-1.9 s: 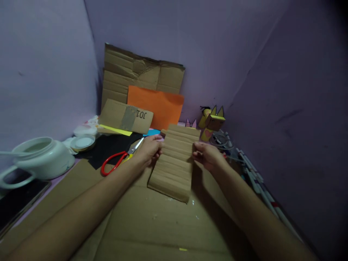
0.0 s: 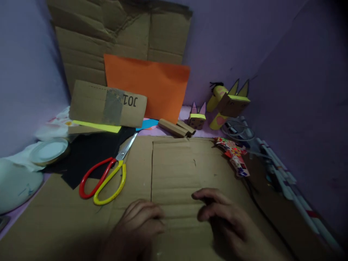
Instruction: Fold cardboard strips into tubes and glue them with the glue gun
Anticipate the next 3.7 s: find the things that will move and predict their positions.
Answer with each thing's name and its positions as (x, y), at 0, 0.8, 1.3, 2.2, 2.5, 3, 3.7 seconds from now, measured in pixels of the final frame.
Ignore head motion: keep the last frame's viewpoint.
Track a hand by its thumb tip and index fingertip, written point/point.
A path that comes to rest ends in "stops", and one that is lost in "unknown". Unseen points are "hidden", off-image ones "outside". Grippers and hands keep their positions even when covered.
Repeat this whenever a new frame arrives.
left hand: (153, 224)/(162, 230) (190, 216)/(181, 243) (206, 235)/(193, 256) (193, 242)/(182, 247) (188, 237)/(180, 233) (189, 220)/(179, 228) (191, 203)/(172, 214)
right hand: (213, 212)/(202, 219) (194, 220)/(199, 232) (205, 239)/(209, 260) (189, 259)/(197, 252) (184, 234)/(191, 243) (220, 193)/(223, 215) (169, 249)/(162, 254)

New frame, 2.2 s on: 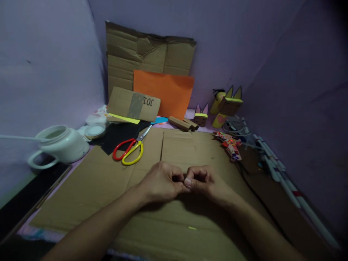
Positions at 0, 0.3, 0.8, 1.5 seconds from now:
left hand: (188, 187)/(180, 192) (186, 188)/(180, 188) (186, 175)/(179, 183) (188, 160)/(175, 171)
right hand: (183, 180)/(190, 189) (182, 181)/(186, 188) (207, 153)/(210, 171) (172, 181)/(167, 182)

